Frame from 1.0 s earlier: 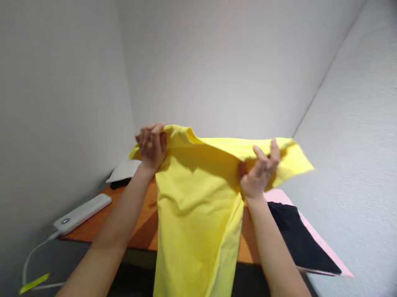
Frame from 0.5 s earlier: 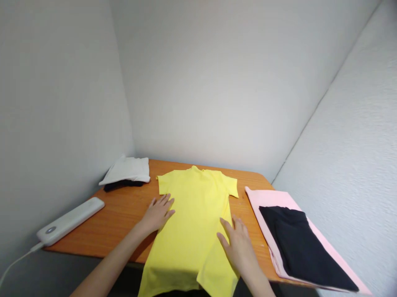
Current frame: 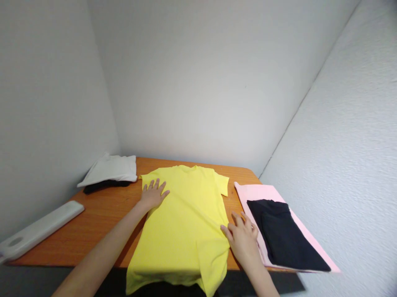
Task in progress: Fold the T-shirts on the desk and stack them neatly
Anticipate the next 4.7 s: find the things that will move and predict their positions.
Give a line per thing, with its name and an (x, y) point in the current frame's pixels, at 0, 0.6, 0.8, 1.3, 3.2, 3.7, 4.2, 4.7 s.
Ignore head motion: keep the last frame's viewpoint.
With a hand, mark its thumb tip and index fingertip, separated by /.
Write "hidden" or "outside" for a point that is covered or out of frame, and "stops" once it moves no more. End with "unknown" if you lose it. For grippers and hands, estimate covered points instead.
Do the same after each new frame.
yellow T-shirt: (185, 219) (187, 216) (188, 214) (184, 214) (169, 225) (175, 224) (181, 220) (178, 209)
left hand: (168, 191)/(164, 182) (186, 192)/(180, 183) (186, 188)/(181, 179) (222, 241)/(213, 237) (123, 270)/(124, 282) unknown
right hand: (223, 225)/(227, 232) (210, 185)/(212, 179) (211, 186)/(215, 179) (221, 176)/(224, 174) (164, 156)/(167, 156) (173, 177)/(177, 170) (166, 181)/(174, 169) (171, 179)/(174, 169)

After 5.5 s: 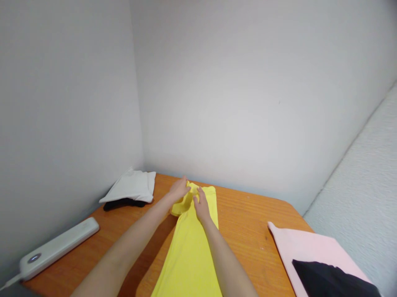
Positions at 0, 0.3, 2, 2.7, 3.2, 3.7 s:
left hand: (191, 189)/(188, 183) (191, 223)/(196, 206) (177, 214)/(183, 211) (178, 217)/(184, 220) stops
right hand: (195, 196)/(197, 189) (202, 191)/(203, 189) unknown

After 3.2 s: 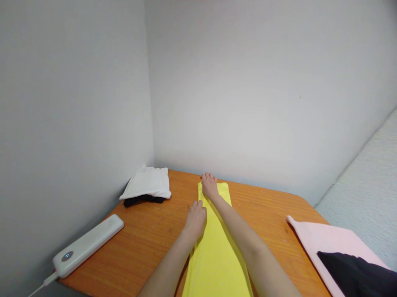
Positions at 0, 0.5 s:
right hand: (204, 182)/(203, 181) (196, 185)/(199, 184)

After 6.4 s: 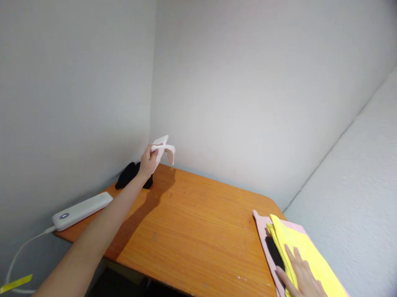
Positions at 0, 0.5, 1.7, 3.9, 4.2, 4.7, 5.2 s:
white T-shirt: (161, 150) (199, 216) (175, 263) (195, 262) (196, 235) (196, 230) (196, 227)
left hand: (159, 152)/(161, 149) (173, 237)/(181, 237) (194, 276)/(190, 272) (177, 170)/(179, 156) (181, 194)/(181, 187) (181, 188)/(179, 181) (183, 185)/(181, 178)
right hand: (282, 270)/(286, 248) (235, 264)/(234, 264) (189, 261)/(197, 267) (254, 199)/(268, 180) (220, 206)/(226, 197) (226, 200)/(231, 196) unknown

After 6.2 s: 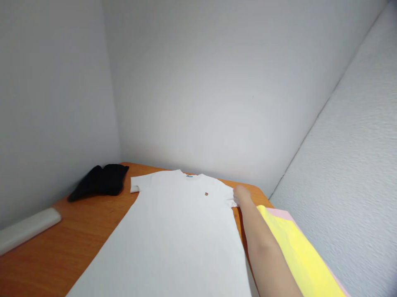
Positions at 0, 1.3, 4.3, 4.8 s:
white T-shirt: (177, 233) (165, 238) (161, 233) (159, 232)
right hand: (231, 191)/(234, 190) (194, 158)/(196, 157) (174, 186)/(183, 179) (153, 196)/(168, 185)

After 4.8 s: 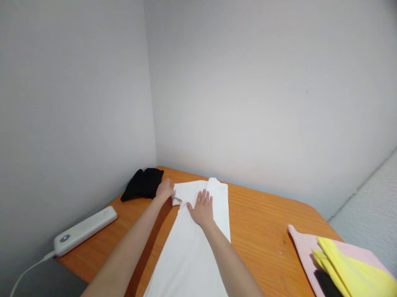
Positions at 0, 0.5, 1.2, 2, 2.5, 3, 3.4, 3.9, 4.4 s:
white T-shirt: (195, 241) (193, 233) (192, 238) (198, 247) (197, 260) (199, 267) (198, 271) (196, 274) outside
left hand: (176, 185)/(173, 183) (176, 184)/(172, 181) (195, 177)/(192, 174) (186, 213)/(189, 215) (187, 211)/(188, 214) (190, 219)/(193, 216) (167, 295)/(179, 266) outside outside
right hand: (188, 202)/(201, 191) (187, 202)/(202, 191) (185, 204)/(200, 191) (210, 202)/(209, 194) (210, 203)/(211, 194) (210, 203)/(212, 194) (209, 280)/(207, 249) outside outside

